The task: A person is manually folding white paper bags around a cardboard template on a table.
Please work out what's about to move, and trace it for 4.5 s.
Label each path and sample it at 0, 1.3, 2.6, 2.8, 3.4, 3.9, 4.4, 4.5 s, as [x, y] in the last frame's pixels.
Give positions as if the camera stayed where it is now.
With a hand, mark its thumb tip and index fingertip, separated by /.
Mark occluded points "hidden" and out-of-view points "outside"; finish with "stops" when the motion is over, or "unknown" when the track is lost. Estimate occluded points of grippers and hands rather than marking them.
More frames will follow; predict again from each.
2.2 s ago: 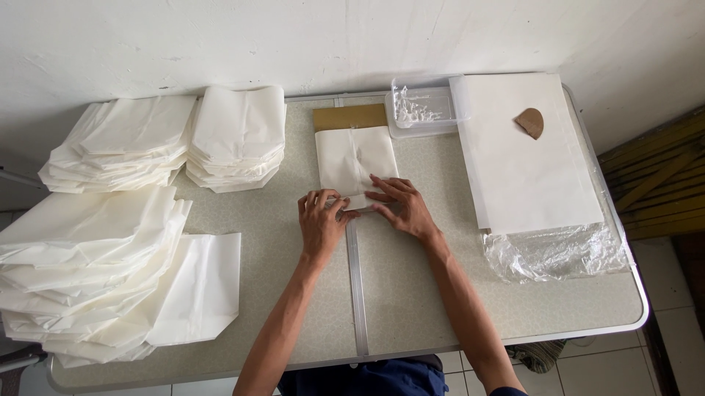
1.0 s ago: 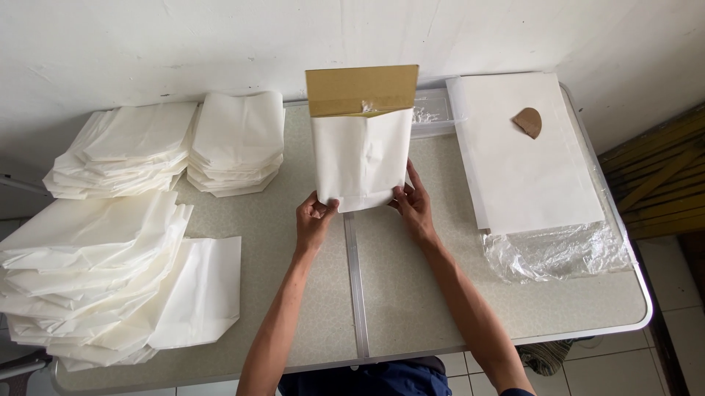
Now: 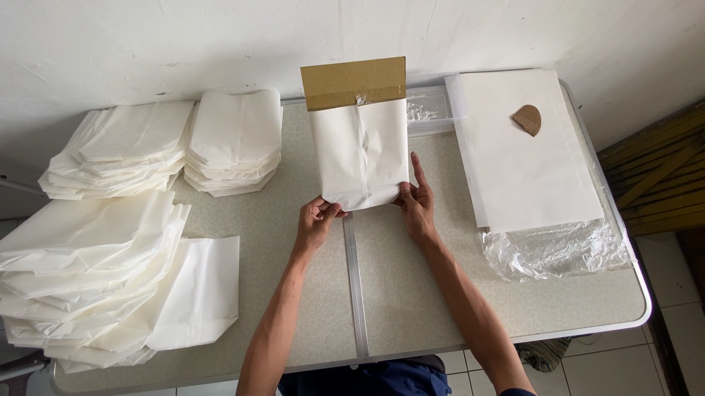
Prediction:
yellow-brown cardboard template: [355, 86] [342, 92] [317, 218] [319, 223] [324, 214] [324, 211] [328, 203] [329, 201]
folded white paper bag: [360, 154] [358, 156] [370, 196] [371, 199] [378, 195] [379, 193] [394, 186] [396, 185]
left hand: [342, 204]/[342, 203] [350, 207]/[341, 204] [300, 195]/[302, 179] [316, 195]/[312, 182] [310, 193]/[314, 183] [323, 194]/[310, 186] [303, 186]/[295, 189] [299, 184]/[295, 189]
right hand: [407, 184]/[417, 160] [387, 189]/[381, 190] [416, 179]/[422, 154] [417, 176]/[416, 154] [433, 170]/[436, 151] [429, 173]/[437, 154] [450, 165]/[459, 149] [450, 164]/[459, 149]

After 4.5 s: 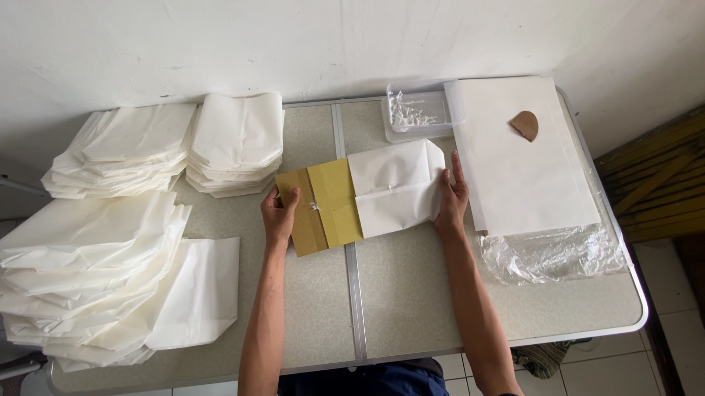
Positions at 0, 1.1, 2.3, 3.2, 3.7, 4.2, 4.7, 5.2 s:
yellow-brown cardboard template: [329, 204] [304, 198] [370, 223] stops
folded white paper bag: [397, 188] [413, 177] [356, 160] [354, 154] [364, 165] [364, 159] [370, 152] [256, 126]
left hand: [300, 186]/[296, 191] [251, 191]/[248, 203] [338, 202]/[340, 200] [363, 215]/[353, 203] [345, 208]/[340, 203] [339, 206]/[332, 190] [341, 206]/[339, 193] [343, 212]/[345, 219]
right hand: [449, 169]/[458, 154] [462, 168]/[464, 155] [386, 196]/[406, 163] [365, 210]/[382, 187] [414, 181]/[413, 166] [410, 186]/[405, 173] [401, 179]/[417, 148] [282, 148]/[303, 123]

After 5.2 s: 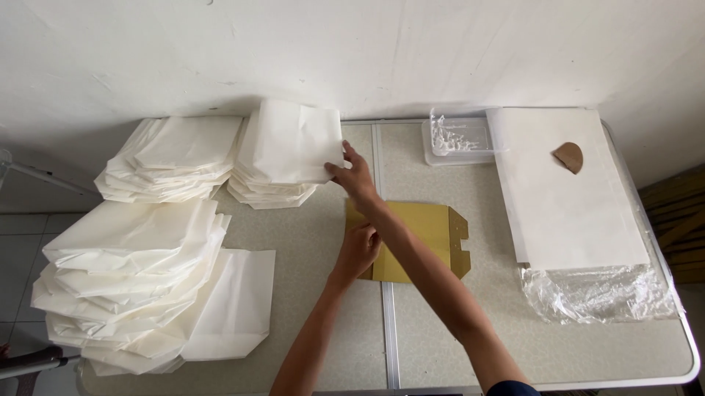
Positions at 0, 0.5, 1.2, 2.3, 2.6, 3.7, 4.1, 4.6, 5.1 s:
yellow-brown cardboard template: [413, 236] [413, 236] [413, 236] [413, 236] [413, 236] [400, 229] [393, 227] [384, 219] [401, 242]
white paper sheet: [569, 185] [569, 185] [569, 185] [585, 191] [575, 146] [494, 146] [470, 169] [476, 177] [490, 158]
small brown fan-shaped piece: [568, 156] [568, 156] [568, 156] [571, 165] [567, 152] [542, 152] stops
left hand: [381, 233]/[382, 240] [382, 235]/[379, 231] [411, 263]/[410, 241] [412, 255]/[411, 241] [417, 266]/[415, 245] [366, 232]/[372, 233] [353, 216]/[347, 210] [334, 212]/[335, 213] [348, 232]/[368, 206]
right hand: [326, 165]/[346, 142] [294, 160]/[325, 139] [461, 176]/[460, 155] [571, 181]/[578, 155] [567, 167]/[590, 137] [479, 184]/[501, 146] [452, 213]/[449, 179] [473, 220]/[470, 183] [492, 208]/[494, 174]

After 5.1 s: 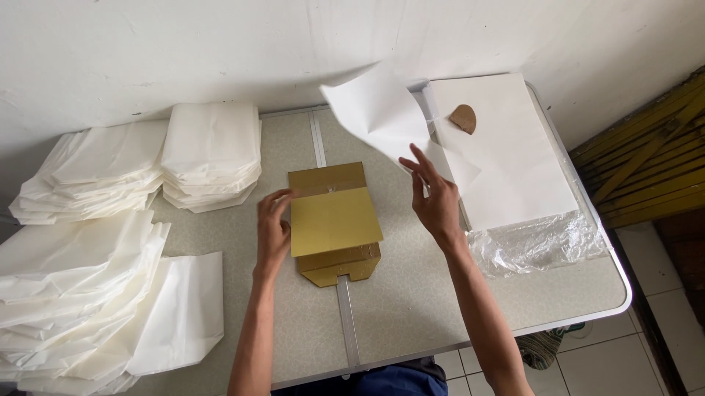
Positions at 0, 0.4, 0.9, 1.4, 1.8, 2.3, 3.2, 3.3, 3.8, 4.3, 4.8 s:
yellow-brown cardboard template: [334, 223] [336, 224] [328, 229] [254, 201] [316, 200] [333, 205] [340, 208] stops
white paper sheet: [391, 126] [379, 150] [379, 148] [372, 174] [378, 196] [339, 225] stops
left hand: [285, 222]/[301, 192] [324, 214]/[292, 211] [307, 220]/[294, 204] [232, 201]/[224, 186] [284, 202]/[273, 191] [310, 209]/[297, 194] [320, 213]/[300, 201] stops
right hand: [416, 178]/[410, 144] [390, 194]/[378, 169] [395, 194]/[382, 169] [373, 227]/[357, 198] [380, 216]/[365, 190] [370, 206]/[379, 165] [369, 210]/[382, 174] [368, 212]/[382, 173] [375, 208]/[383, 173] stops

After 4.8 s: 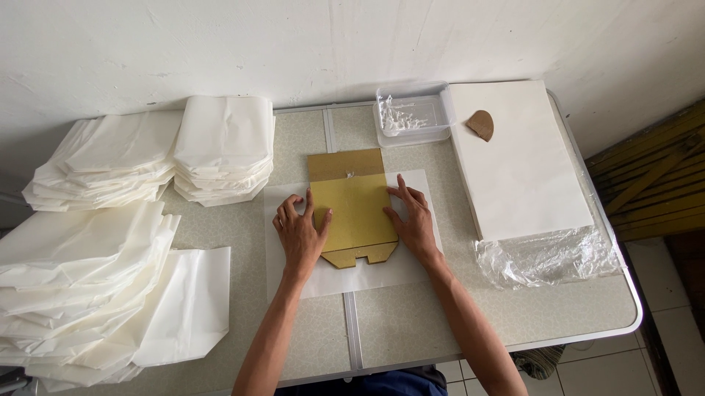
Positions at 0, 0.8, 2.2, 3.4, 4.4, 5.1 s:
yellow-brown cardboard template: [352, 207] [352, 206] [353, 205] [337, 197] [338, 195] [339, 231]
left hand: [329, 211]/[312, 196] [330, 210]/[312, 196] [360, 238]/[363, 213] [349, 221]/[358, 210] [361, 227]/[356, 200] [375, 197]/[379, 182]
right hand: [387, 209]/[398, 174] [388, 208]/[395, 177] [424, 200]/[439, 171] [372, 206]/[379, 176] [364, 220]/[362, 191] [364, 217]/[388, 172]

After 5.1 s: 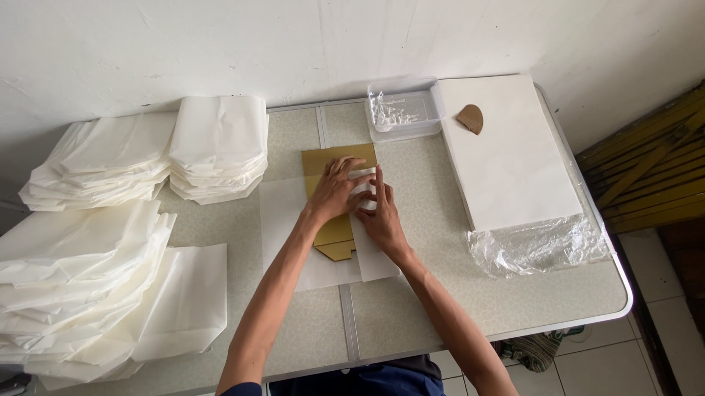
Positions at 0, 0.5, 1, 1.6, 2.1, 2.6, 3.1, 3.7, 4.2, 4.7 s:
left hand: [369, 192]/[373, 178] [364, 186]/[377, 176] [361, 188]/[377, 176] [359, 188]/[376, 177] [360, 188]/[373, 166] [364, 189]/[376, 179] [363, 188]/[376, 162] [362, 187]/[378, 175] [360, 189]/[378, 176] [341, 182]/[348, 168]
right hand: [359, 212]/[381, 167] [383, 183]/[392, 151] [376, 176]/[391, 136] [384, 254]/[403, 192] [389, 283]/[404, 216] [379, 210]/[400, 168] [371, 173]/[398, 136] [383, 219]/[402, 175] [387, 271]/[391, 212] [386, 280]/[386, 218]

